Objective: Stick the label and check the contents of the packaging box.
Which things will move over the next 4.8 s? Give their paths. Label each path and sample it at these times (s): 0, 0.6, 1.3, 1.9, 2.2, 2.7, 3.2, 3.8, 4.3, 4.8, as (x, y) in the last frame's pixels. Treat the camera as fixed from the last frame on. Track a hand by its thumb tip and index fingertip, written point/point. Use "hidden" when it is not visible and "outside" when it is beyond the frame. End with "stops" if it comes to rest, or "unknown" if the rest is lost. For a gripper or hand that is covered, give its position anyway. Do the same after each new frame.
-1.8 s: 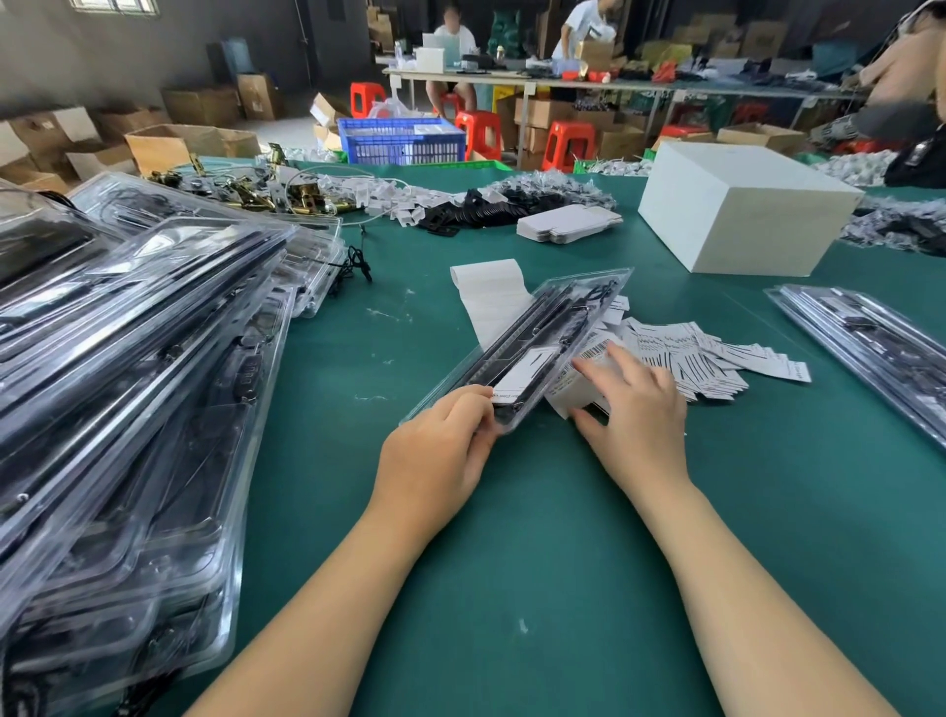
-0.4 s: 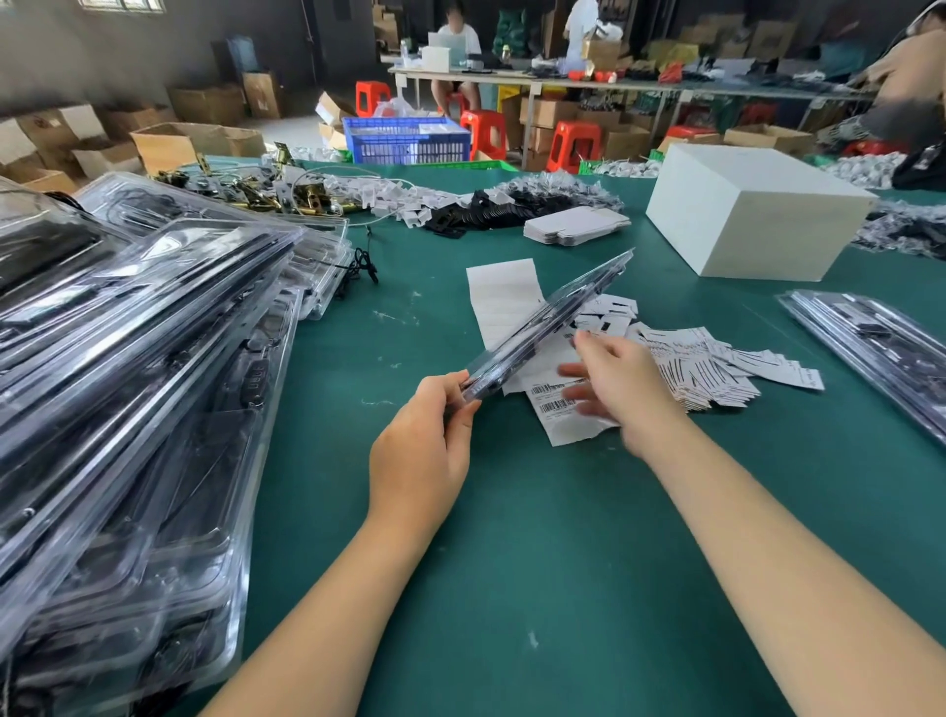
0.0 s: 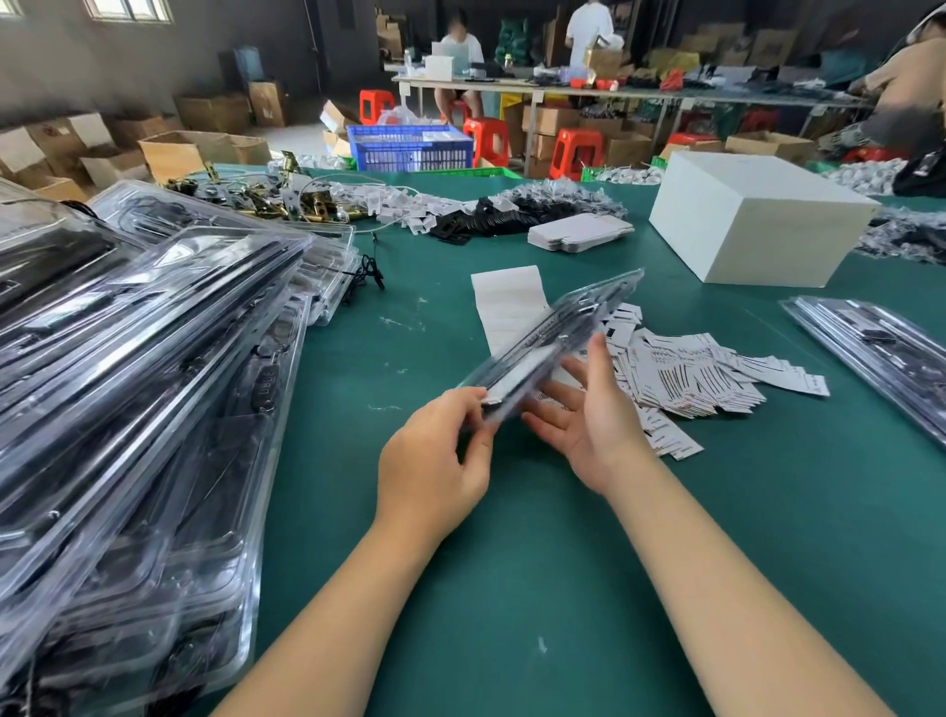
clear plastic blister pack with black rods and cable: (550, 344) (557, 374) (606, 322) (608, 301) (635, 301) (622, 341) (620, 360) (607, 366) (609, 354) (592, 354)
left hand: (488, 424)/(480, 430) (556, 510)/(527, 440) (515, 451)/(517, 418) (478, 437)/(484, 424) (482, 430)/(489, 414) (487, 424)/(494, 411) (467, 413)/(472, 401) (464, 417)/(468, 404) (459, 415)/(465, 403) (449, 410)/(457, 400)
right hand: (578, 337)/(541, 355) (570, 404)/(564, 383) (580, 384)/(597, 358) (555, 392)/(578, 366) (566, 381)/(593, 363) (605, 371)/(601, 374) (623, 377)/(620, 384) (619, 383)/(624, 386) (633, 372)/(628, 374) (620, 376)/(618, 379)

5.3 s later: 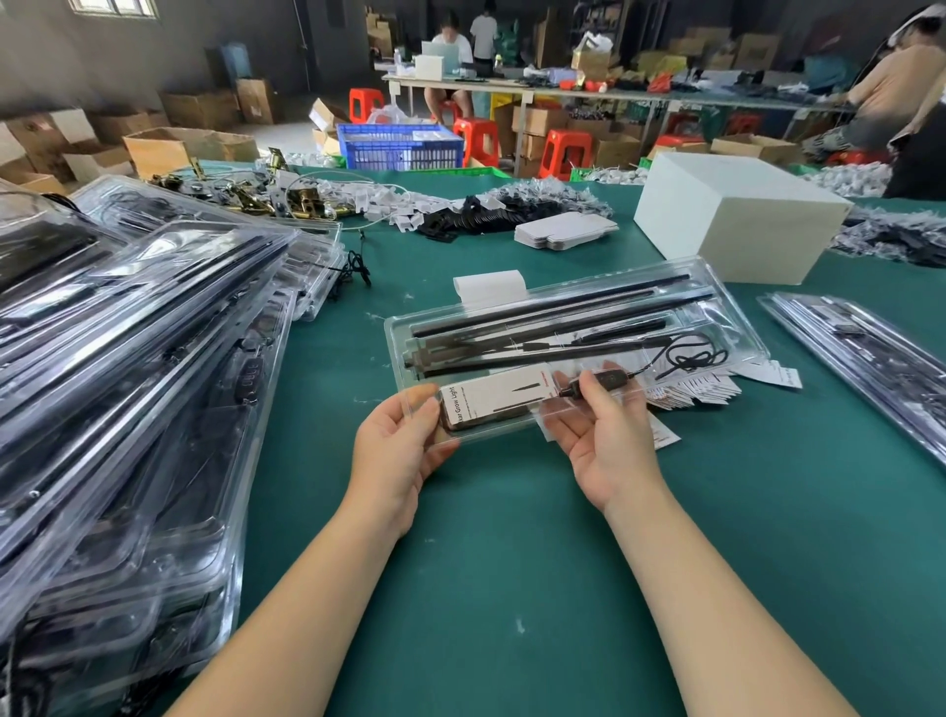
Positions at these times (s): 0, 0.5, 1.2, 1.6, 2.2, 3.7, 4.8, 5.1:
clear plastic blister pack with black rods and cable: (573, 344) (585, 345) (598, 340) (734, 231) (561, 377) (494, 372) (490, 349) (485, 372)
long white strip of barcode labels: (492, 291) (492, 291) (492, 291) (492, 291) (492, 291) (492, 291) (677, 264) (620, 221)
left hand: (435, 403)/(441, 389) (442, 399)/(447, 390) (452, 407)/(464, 404) (426, 390)/(439, 382) (352, 369)/(351, 347) (524, 403)/(519, 373) (504, 370)/(504, 352) (514, 399)/(513, 377)
right hand: (578, 373)/(594, 365) (564, 375)/(584, 369) (577, 370)/(594, 361) (695, 278)/(711, 272) (607, 400)/(572, 368) (567, 411)/(607, 390) (756, 228)/(780, 204) (643, 133)/(669, 110)

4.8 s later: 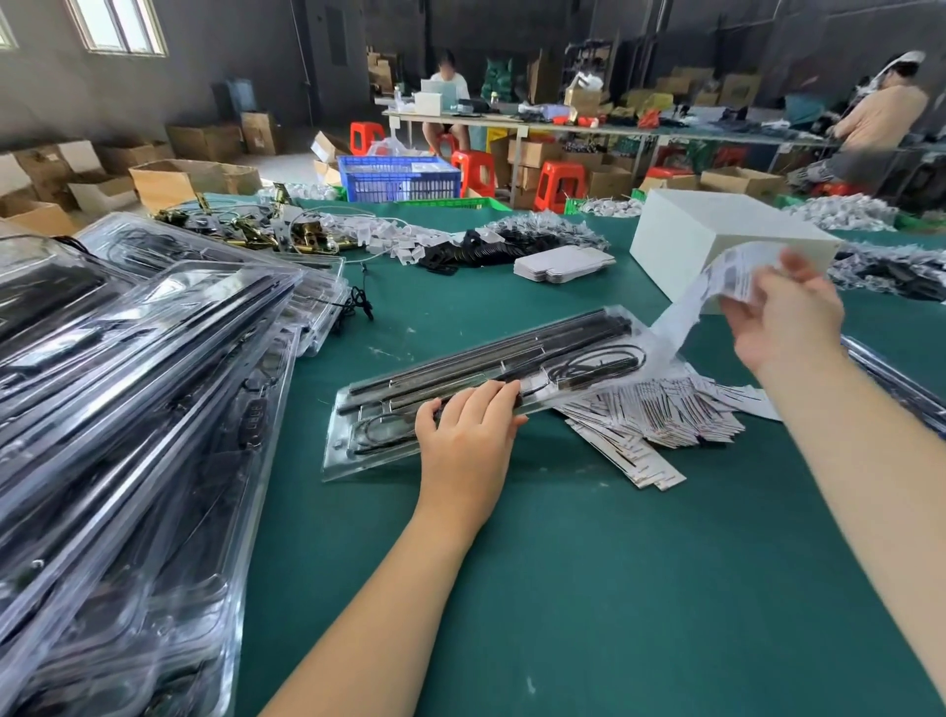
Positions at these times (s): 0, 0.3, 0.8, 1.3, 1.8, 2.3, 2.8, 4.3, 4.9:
clear plastic blister pack with black rods and cable: (495, 389) (490, 411) (484, 419) (486, 420) (479, 420) (482, 418) (483, 419) (492, 416) (493, 424)
long white strip of barcode labels: (683, 315) (628, 277) (545, 226) (627, 367) (628, 369) (640, 367) stops
left hand: (509, 411)/(509, 392) (519, 439)/(518, 415) (535, 450)/(530, 422) (537, 449)/(542, 427) (534, 443)/(543, 425) (532, 440)/(541, 431) (534, 442)/(542, 431) (538, 451)/(547, 442) (536, 451)/(565, 427)
right hand: (754, 272)/(777, 249) (644, 186)/(670, 166) (720, 172)/(746, 142) (673, 421)/(679, 398) (637, 433)/(632, 434) (658, 438)/(663, 457) (641, 424)/(654, 427) (646, 400)/(648, 411) (654, 408)/(654, 418)

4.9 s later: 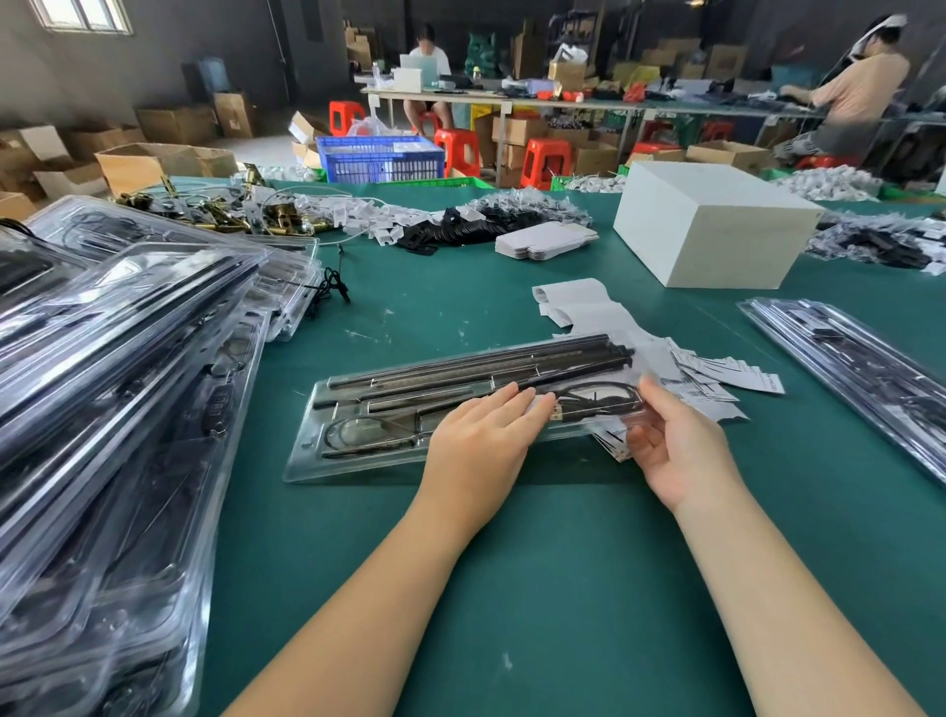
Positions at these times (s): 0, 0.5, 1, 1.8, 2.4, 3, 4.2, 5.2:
clear plastic blister pack with black rods and cable: (470, 404) (461, 412) (458, 414) (423, 435) (440, 425) (437, 425) stops
long white strip of barcode labels: (621, 331) (621, 331) (621, 331) (621, 331) (621, 331) (604, 330) (601, 330) (480, 349)
left hand: (514, 428)/(543, 404) (505, 437)/(537, 405) (504, 446)/(534, 409) (548, 465)/(576, 452) (536, 478)/(583, 461) (552, 456)/(587, 444) (553, 462)/(582, 449) (546, 426)/(562, 413)
right hand: (632, 382)/(633, 391) (627, 376)/(603, 394) (633, 381)/(609, 395) (604, 414)/(589, 423) (633, 411)/(632, 449) (613, 364)/(634, 335) (697, 262)/(689, 254) (580, 363)/(572, 360)

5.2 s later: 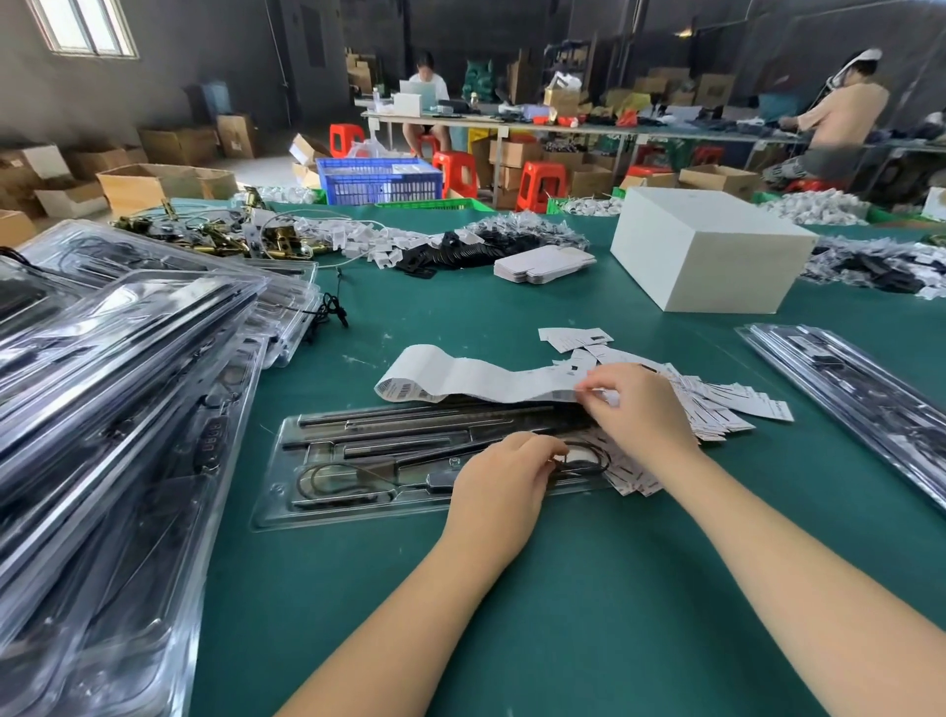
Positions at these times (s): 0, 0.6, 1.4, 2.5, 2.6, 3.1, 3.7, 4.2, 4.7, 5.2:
long white strip of barcode labels: (480, 380) (497, 374) (505, 368) (472, 398) (471, 385) (461, 383) (469, 383) (469, 381) (474, 380) (476, 379)
left hand: (548, 458)/(564, 444) (545, 460)/(562, 440) (546, 461)/(563, 454) (549, 467)/(559, 452) (556, 437)/(563, 428) (522, 425)/(530, 423) (531, 454)/(543, 419) (528, 448)/(522, 428) (531, 451)/(522, 435) (529, 451)/(514, 436)
right hand: (582, 392)/(573, 389) (616, 316)/(610, 322) (638, 307)/(634, 308) (624, 426)/(602, 401) (603, 420)/(587, 391) (539, 449)/(541, 422) (552, 445)/(552, 427) (543, 450)/(544, 430) (541, 450)/(544, 439) (537, 461)/(540, 442)

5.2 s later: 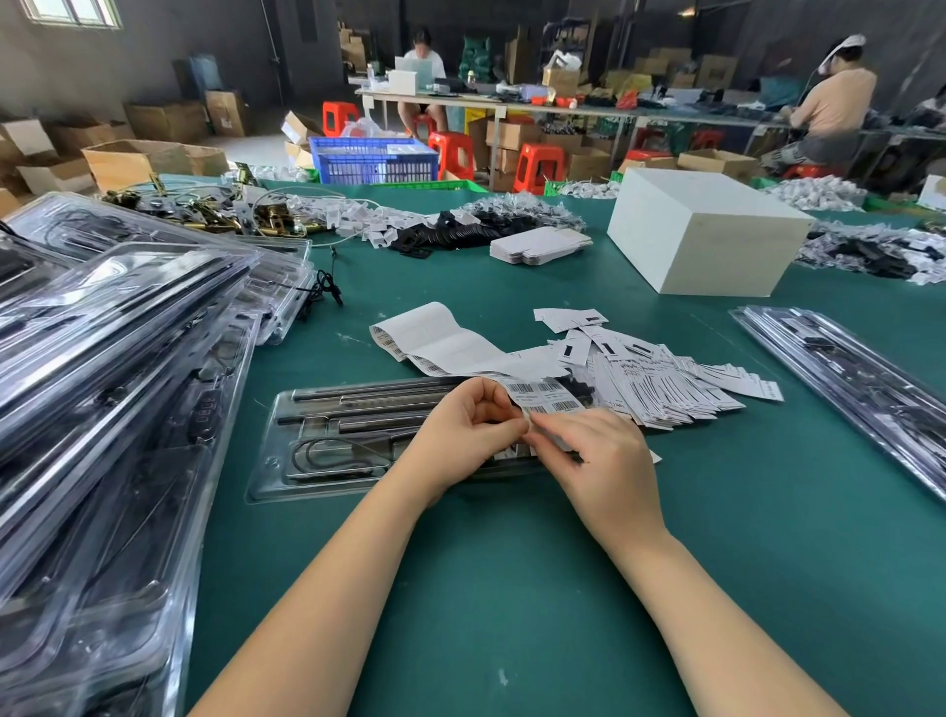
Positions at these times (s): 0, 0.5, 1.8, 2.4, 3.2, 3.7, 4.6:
long white strip of barcode labels: (471, 353) (473, 353) (474, 353) (474, 355) (482, 352) (493, 357) (637, 354)
small white barcode sticker: hidden hidden hidden hidden (609, 392) (604, 370) (506, 365)
left hand: (523, 426)/(509, 411) (521, 424)/(501, 412) (530, 437)/(501, 412) (524, 440)/(512, 422) (525, 429)/(529, 385) (500, 422)/(502, 394) (469, 418)/(474, 414)
right hand: (531, 435)/(534, 417) (541, 421)/(538, 417) (534, 422)/(532, 411) (557, 401)/(549, 407) (622, 382)/(614, 389) (628, 352)/(621, 352) (531, 352)/(521, 358)

